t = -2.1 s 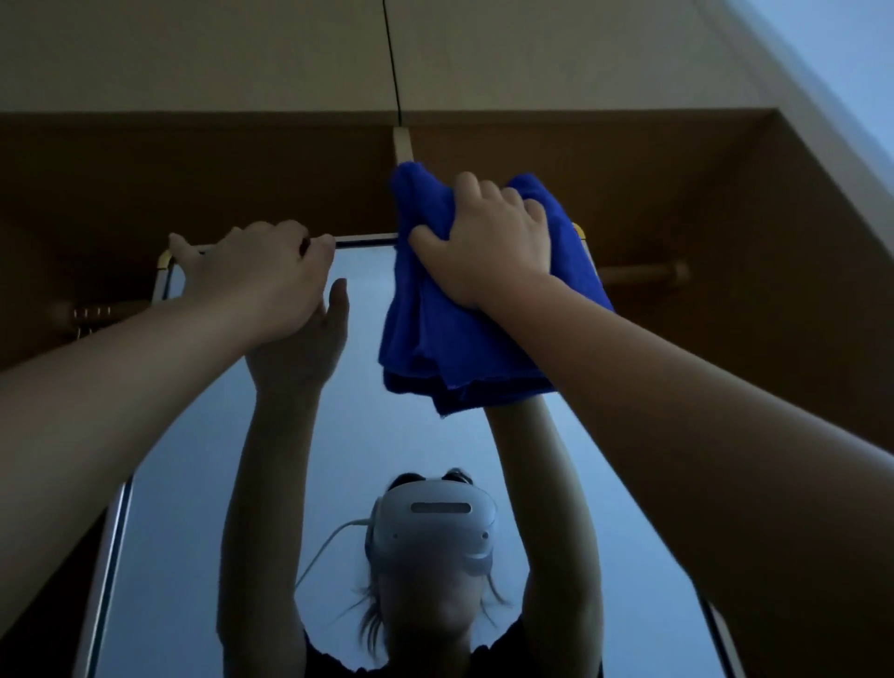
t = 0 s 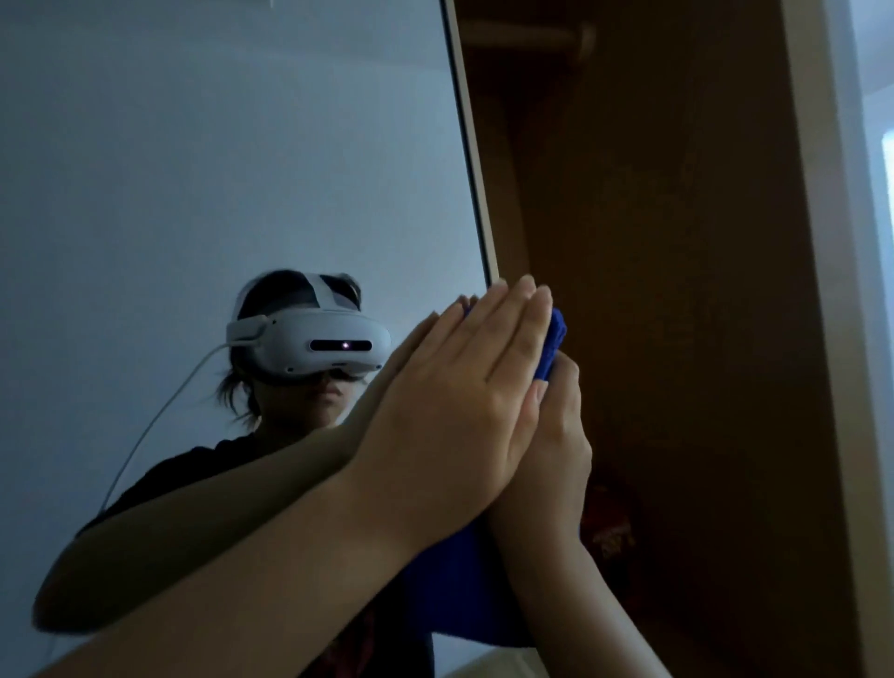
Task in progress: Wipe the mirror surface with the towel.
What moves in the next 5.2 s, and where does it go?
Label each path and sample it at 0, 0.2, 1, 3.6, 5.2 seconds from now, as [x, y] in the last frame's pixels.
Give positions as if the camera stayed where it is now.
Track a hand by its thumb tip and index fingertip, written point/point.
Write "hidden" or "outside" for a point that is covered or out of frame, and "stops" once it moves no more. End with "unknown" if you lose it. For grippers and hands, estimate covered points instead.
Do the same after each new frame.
blue towel: [475, 538] [490, 632] outside outside outside
framed mirror door: [237, 350] [255, 413] [310, 621] outside outside

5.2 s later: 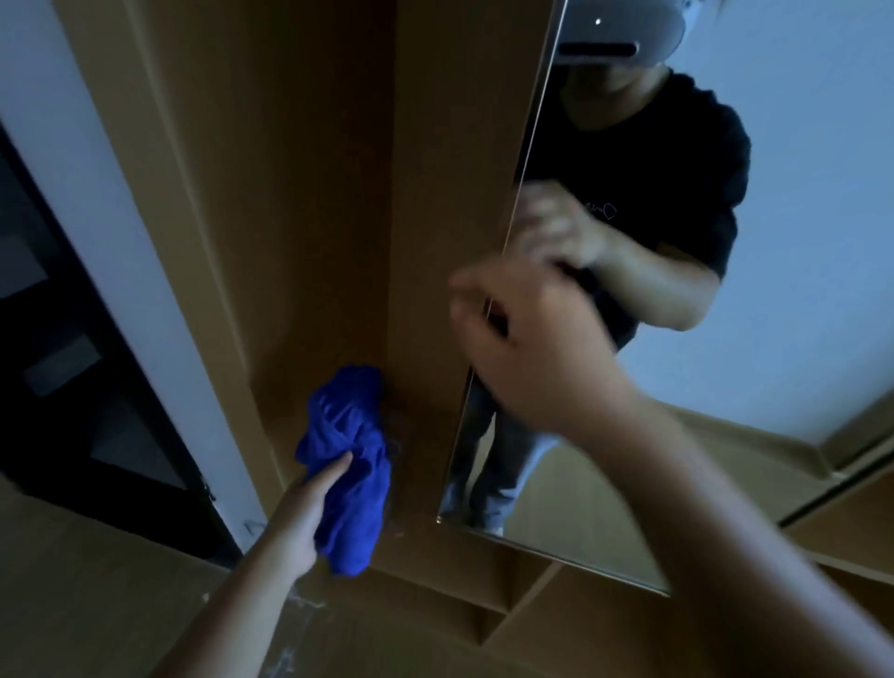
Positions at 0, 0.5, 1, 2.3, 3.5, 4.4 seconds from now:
blue towel: [349, 461] [429, 499] [449, 390] outside hidden hidden
framed mirror door: [684, 280] [729, 227] [778, 168] hidden outside outside
left hand: [354, 456]/[361, 452] [435, 485]/[426, 491] [460, 361]/[459, 339] outside unknown

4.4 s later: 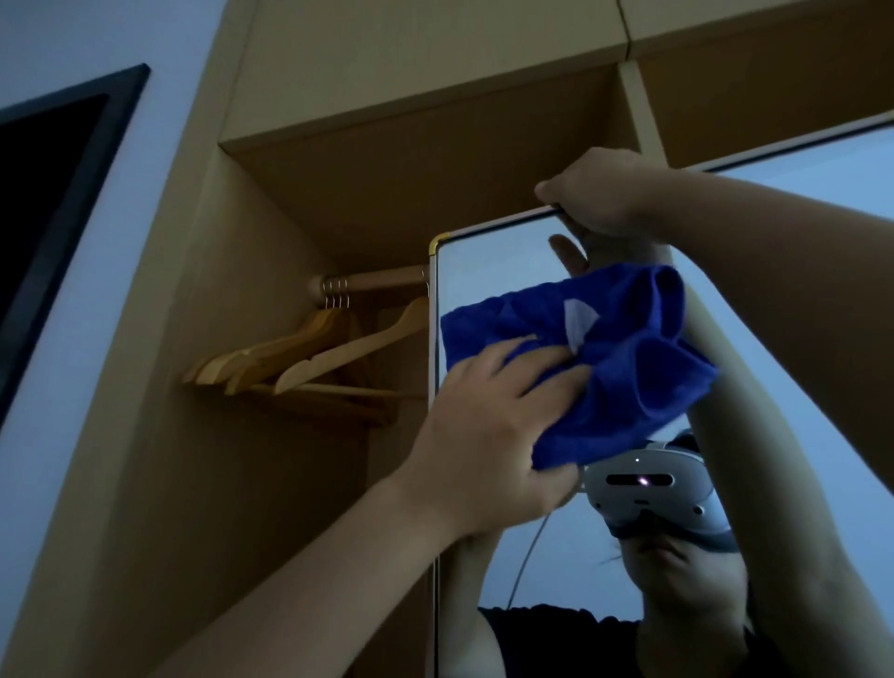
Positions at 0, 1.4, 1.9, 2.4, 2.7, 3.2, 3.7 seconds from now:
blue towel: [580, 361] hidden hidden hidden [524, 265] [497, 287] [495, 310]
framed mirror door: [670, 461] hidden hidden hidden [710, 465] [717, 490] [713, 490]

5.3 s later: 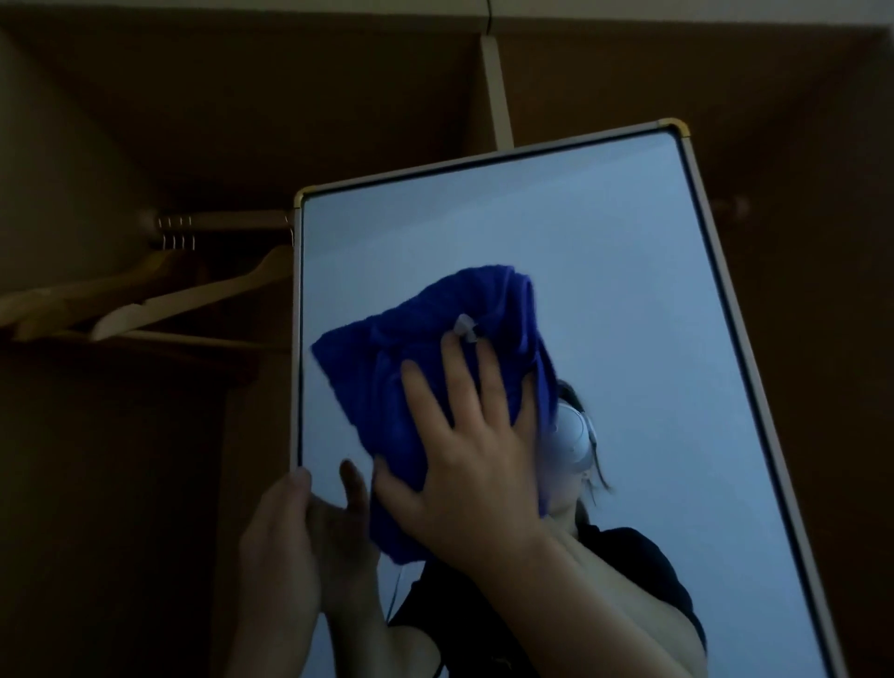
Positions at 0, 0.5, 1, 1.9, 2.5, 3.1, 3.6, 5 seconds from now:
blue towel: hidden [655, 415] [661, 533] outside outside outside outside outside
framed mirror door: hidden [536, 463] [539, 509] [563, 568] [563, 618] [559, 667] outside outside

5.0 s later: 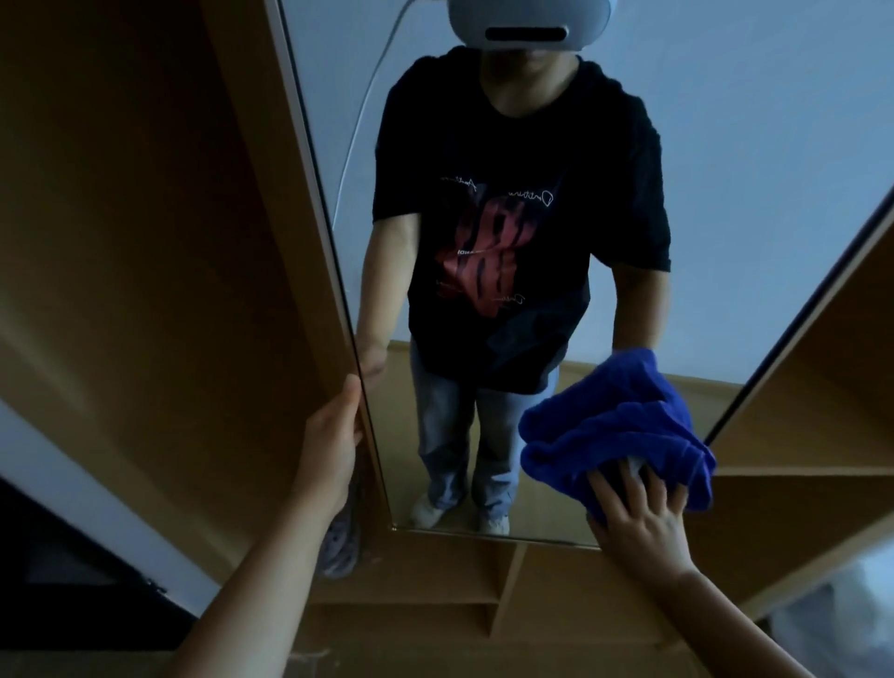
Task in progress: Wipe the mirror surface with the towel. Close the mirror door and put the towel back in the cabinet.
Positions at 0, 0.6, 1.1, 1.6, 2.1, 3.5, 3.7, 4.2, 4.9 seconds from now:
blue towel: [617, 440] [433, 465] [512, 514] [599, 514] [652, 389] [431, 544] [346, 512] [407, 486] [441, 431]
framed mirror door: [559, 238] [532, 263] [532, 275] [536, 284] [537, 271] [578, 242] [578, 242] [614, 187] [630, 194]
left hand: [356, 372]/[384, 371] [356, 382]/[382, 375] [361, 439]/[358, 431] [362, 450]/[358, 443] [368, 458]/[369, 450] [400, 519]/[408, 494] [278, 480]/[298, 454] [375, 406]/[352, 303] [415, 368]/[390, 271]
right hand: [591, 485]/[592, 456] [413, 520]/[378, 485] [561, 587]/[498, 540] [653, 583]/[591, 546] [628, 439]/[608, 401] [440, 622]/[427, 512] [659, 421]/[653, 364] [844, 279]/[828, 249] [846, 344]/[821, 320]

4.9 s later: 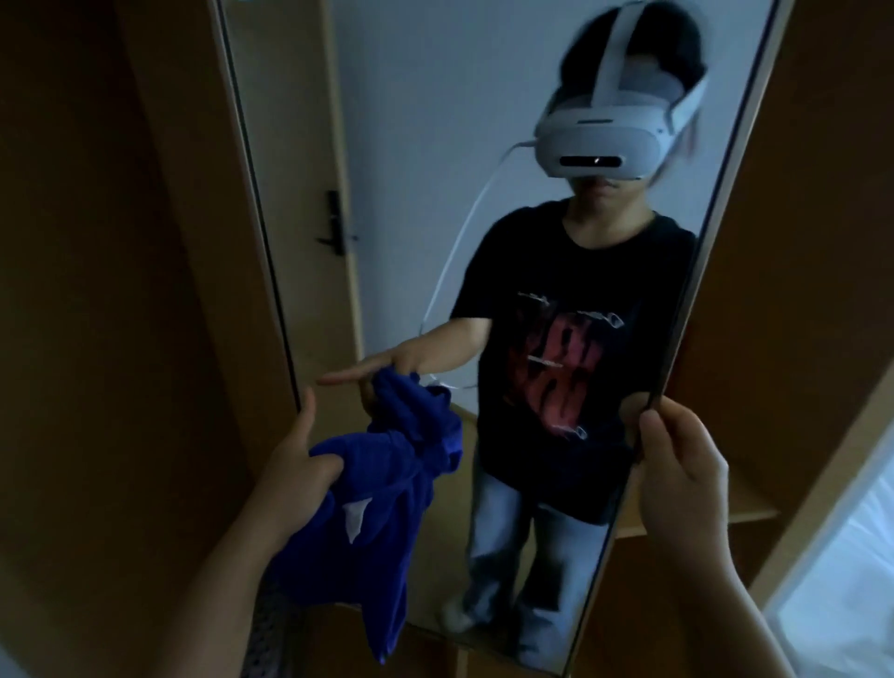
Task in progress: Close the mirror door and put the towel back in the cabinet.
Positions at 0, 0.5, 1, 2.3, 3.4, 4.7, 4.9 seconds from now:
blue towel: [360, 517] [387, 569] [424, 613] [422, 533] [427, 567] outside outside
framed mirror door: [489, 315] [520, 310] [469, 306] [439, 285] [438, 292] [447, 380] [447, 380]
left hand: [336, 460]/[315, 376] [387, 519]/[396, 524] [476, 578]/[454, 563] [448, 453]/[415, 481] [445, 441]/[423, 480] outside outside
right hand: [646, 414]/[631, 398] [604, 483]/[608, 468] [423, 599]/[454, 538] [438, 404]/[444, 421] [423, 459]/[440, 411] outside outside

